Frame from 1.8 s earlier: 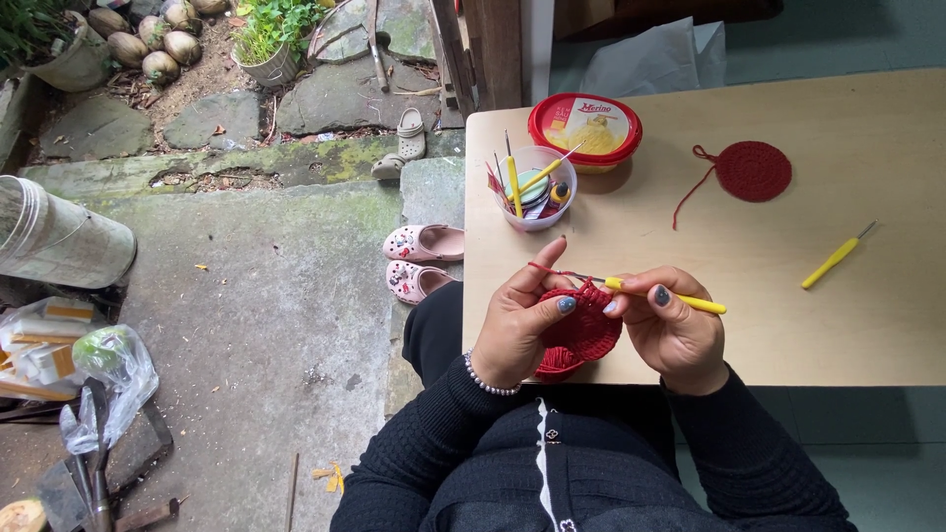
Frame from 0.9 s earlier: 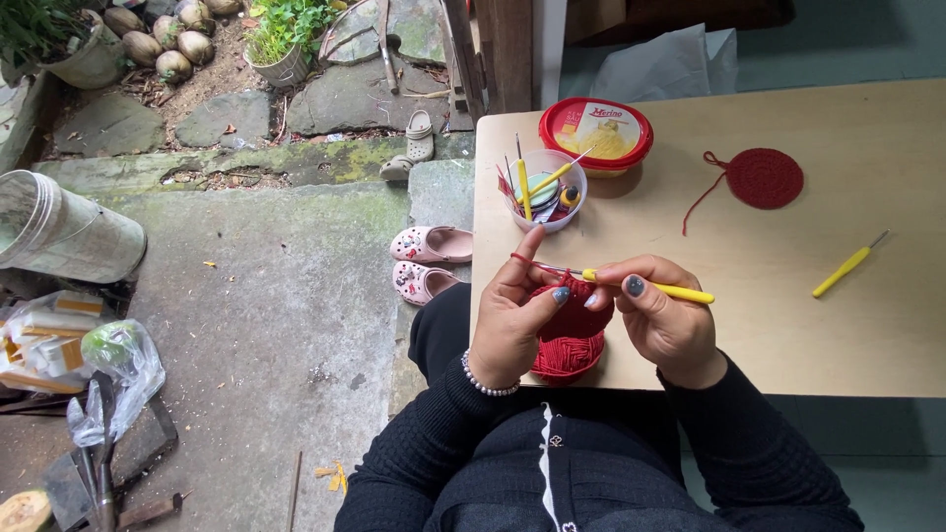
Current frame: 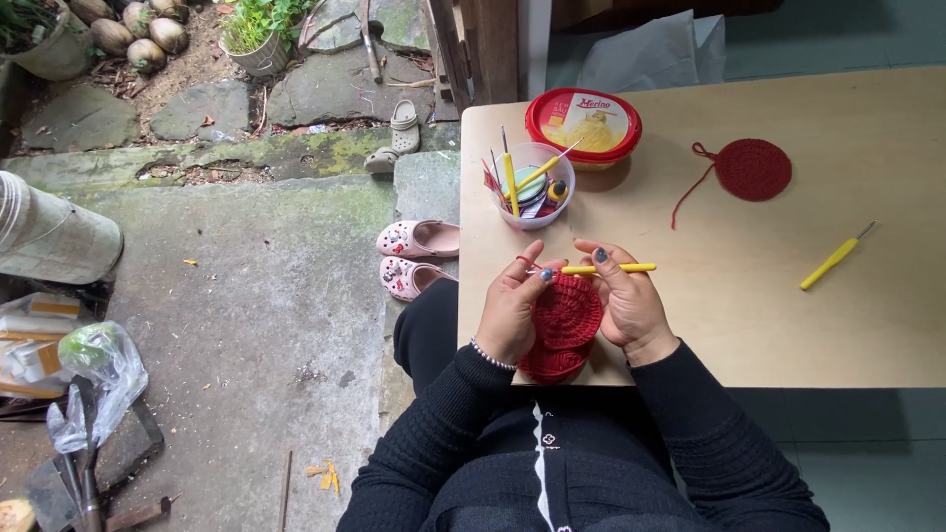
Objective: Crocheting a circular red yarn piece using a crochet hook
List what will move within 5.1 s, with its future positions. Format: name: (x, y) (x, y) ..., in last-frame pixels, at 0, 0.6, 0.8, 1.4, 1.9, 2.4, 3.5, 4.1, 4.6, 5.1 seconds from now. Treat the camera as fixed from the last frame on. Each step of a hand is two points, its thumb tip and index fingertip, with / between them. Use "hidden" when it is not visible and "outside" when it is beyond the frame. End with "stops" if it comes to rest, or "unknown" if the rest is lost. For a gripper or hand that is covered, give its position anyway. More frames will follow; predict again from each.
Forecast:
red crocheted circle: (568, 310) (573, 314) (580, 306) (621, 275) (618, 278) (608, 280) (601, 301) (601, 303) (596, 311) (595, 311)
red yarn ball: (554, 356) (554, 356) (554, 356) (554, 356) (554, 356) (554, 356) (496, 256) stops
left hand: (550, 275)/(539, 240) (553, 272)/(555, 256) (562, 265)/(567, 250) (565, 280)/(575, 251) (608, 343)/(598, 284) (616, 327)/(609, 278) (497, 301)/(490, 252) (600, 329)/(593, 298) (604, 333)/(585, 286) (606, 333)/(586, 284)
right hand: (596, 250)/(580, 241) (581, 299)/(583, 272) (588, 282)/(594, 261) (664, 267)/(671, 247) (620, 308)/(635, 267) (616, 305)/(613, 262) (595, 309)/(602, 260) (612, 332)/(605, 303) (603, 307)/(598, 285) (609, 307)/(605, 283)

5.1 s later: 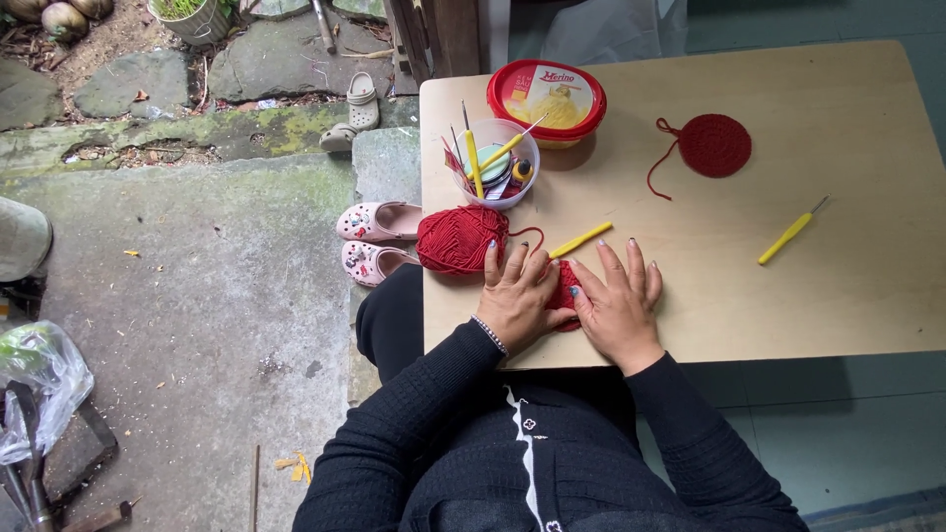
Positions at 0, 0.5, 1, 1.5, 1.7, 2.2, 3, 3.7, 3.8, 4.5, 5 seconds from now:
yellow crochet hook: (575, 242) (575, 242) (575, 242) (568, 267) (575, 268) (585, 264) (582, 261) (577, 267) (578, 267) (592, 266) (601, 265)
left hand: (575, 317)/(554, 268) (561, 346)/(567, 322) (542, 330)/(542, 314) (540, 316)/(521, 299) (541, 311)/(532, 300) (538, 276)/(541, 255) (544, 273)/(545, 260) (550, 281)/(553, 273) stops
right hand: (577, 290)/(573, 265) (588, 338)/(580, 311) (603, 308)/(599, 294) (580, 277)/(589, 265) (586, 282)/(590, 273) (589, 278)/(571, 270) (596, 271)/(609, 275) (579, 278)/(582, 280) (582, 277)/(582, 280) (593, 276)/(596, 281) (599, 277)/(604, 278)

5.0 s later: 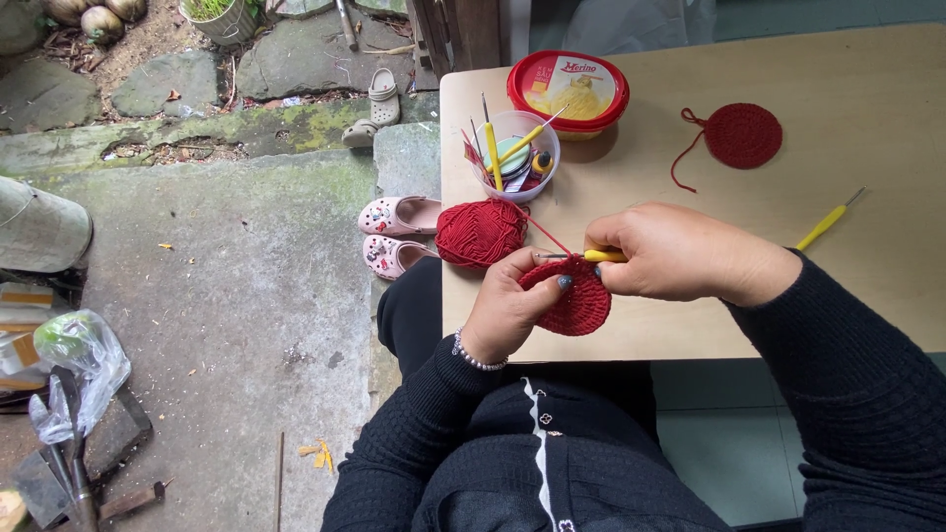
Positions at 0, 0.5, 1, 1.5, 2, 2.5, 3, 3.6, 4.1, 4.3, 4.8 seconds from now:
red crocheted circle: (571, 297) (572, 302) (575, 302) (573, 303) (575, 306) (571, 300) (564, 318) (573, 302) (585, 310) (635, 300) (604, 368)
yellow crochet hook: (606, 256) (602, 254) (600, 253) (601, 257) (604, 261) (602, 259) (598, 286) (619, 275) (643, 280) (691, 241) (634, 291)
left hand: (567, 279)/(566, 266) (574, 285)/(573, 272) (575, 280)/(573, 268) (572, 282)/(572, 271) (568, 281)/(571, 279) (572, 279)/(579, 271) (565, 296)/(550, 230) (566, 280)/(564, 250) (577, 293)/(541, 206) (560, 329)/(563, 242) (590, 337)/(591, 259)
right hand: (612, 271)/(618, 273) (606, 269)/(615, 271) (602, 268)/(608, 269) (603, 273)/(607, 274) (605, 273)/(598, 278) (600, 278)/(588, 273) (597, 297)/(587, 280) (645, 281)/(630, 244) (600, 271)/(603, 246) (643, 237)/(638, 222) (586, 302)/(575, 287)

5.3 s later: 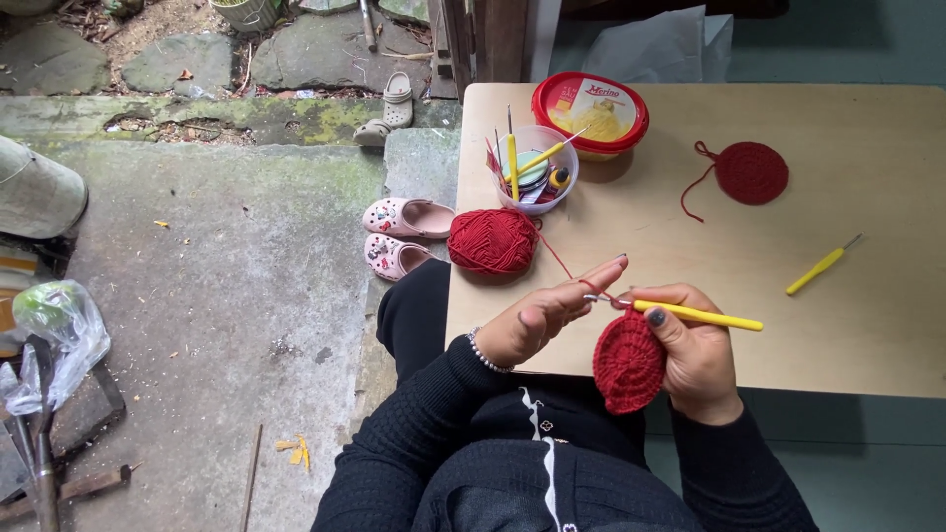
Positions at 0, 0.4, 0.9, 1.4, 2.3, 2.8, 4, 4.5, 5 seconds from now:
red crocheted circle: (630, 359) (628, 360) (609, 341) (596, 348) (579, 290) (557, 303) (572, 299) (578, 299) (577, 310)
yellow crochet hook: (686, 313) (685, 313) (687, 322) (672, 324) (660, 306) (634, 303) (647, 301) (646, 321) (666, 301)
left hand: (509, 320)/(620, 270) (516, 294)/(625, 258) (566, 327)/(613, 239) (524, 322)/(607, 222) (579, 282)/(550, 216) (570, 299)/(538, 216) (578, 297)/(557, 221) (595, 302)/(565, 229) (588, 315)/(581, 248)
right hand: (648, 307)/(637, 290) (653, 306)/(641, 289) (645, 307)/(642, 285) (633, 313)/(631, 291) (628, 286)/(631, 278) (599, 282)/(603, 278) (628, 287)/(632, 284) (620, 295)/(630, 290) (645, 297)/(641, 293)

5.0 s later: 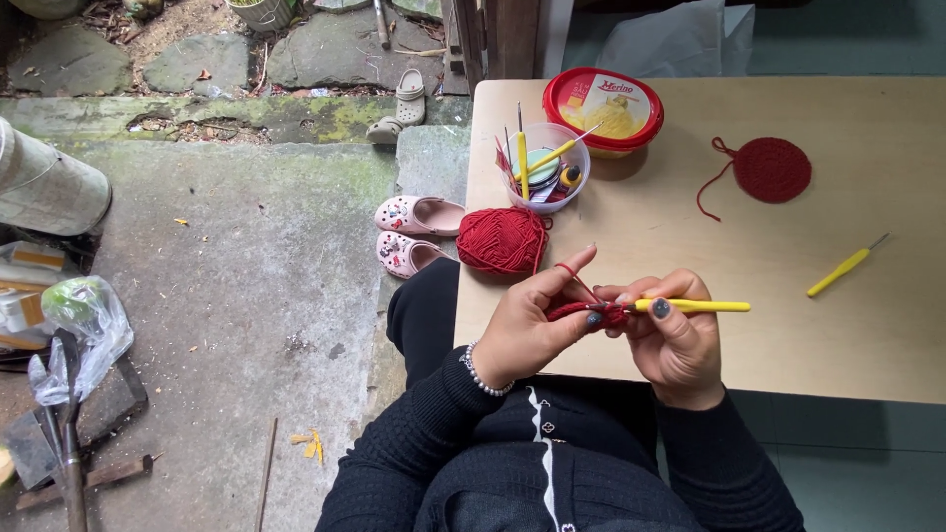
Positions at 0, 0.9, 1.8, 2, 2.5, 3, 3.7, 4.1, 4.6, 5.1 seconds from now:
red crocheted circle: (587, 313) (575, 330) (572, 319) (572, 318) (578, 310) (576, 315) (574, 326) (592, 309) (582, 338) (592, 334)
yellow crochet hook: (680, 306) (689, 298) (665, 293) (666, 292) (665, 298) (664, 302) (671, 295) (648, 288) (690, 290) (710, 309)
left hand: (598, 319)/(592, 251) (590, 319)/(589, 256) (580, 298)/(573, 235) (572, 299)/(565, 233) (578, 302)/(558, 227) (574, 306)/(555, 232) (581, 314)/(575, 242) (589, 310)/(570, 243) (589, 329)/(598, 258) (583, 328)/(593, 258)
right hand: (657, 301)/(653, 297) (662, 299)/(658, 295) (642, 278)/(646, 276) (639, 277)/(645, 275) (643, 280)/(649, 279) (638, 291)/(640, 287) (645, 289)/(643, 283) (643, 279)/(636, 276) (659, 296)/(661, 287) (662, 306)/(669, 300)

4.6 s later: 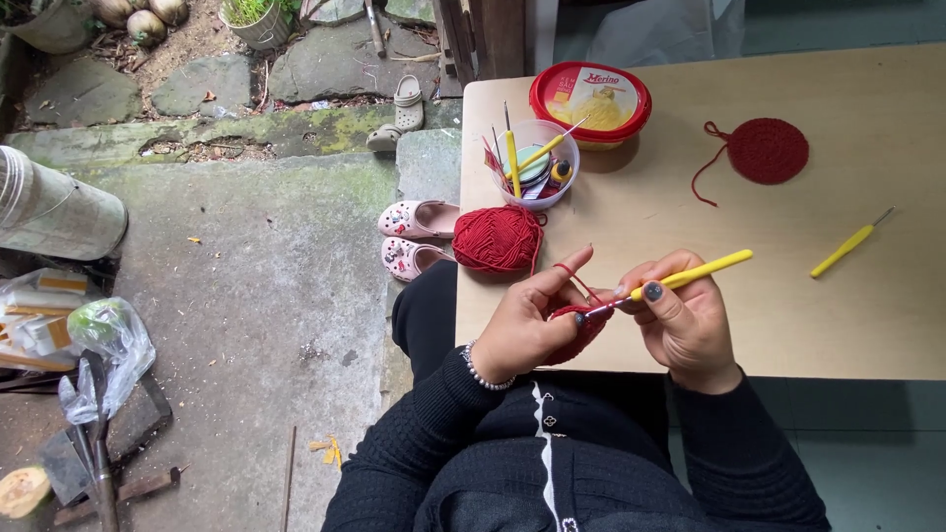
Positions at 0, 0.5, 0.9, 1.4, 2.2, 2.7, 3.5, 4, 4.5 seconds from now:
red crocheted circle: (576, 331) (584, 327) (590, 322) (581, 346) (584, 305) (581, 307) (569, 297) (577, 291) (568, 313)
yellow crochet hook: (681, 278) (699, 295) (698, 322) (637, 373) (691, 323) (668, 313) (654, 316) (646, 314) (642, 317)
left hand: (583, 322)/(588, 251) (577, 321)/(583, 251) (579, 317)/(580, 243) (588, 321)/(584, 254) (563, 303)/(578, 250) (579, 302)/(587, 261) (569, 297)/(571, 251) (567, 292)/(568, 242) (563, 301)/(563, 242)
right hand: (651, 285)/(653, 276) (651, 295)/(659, 289) (637, 309)/(651, 306) (598, 340)/(611, 336) (654, 316)/(656, 311) (642, 301)/(629, 295) (631, 300)/(619, 292) (632, 295)/(623, 294) (627, 310)/(612, 297)

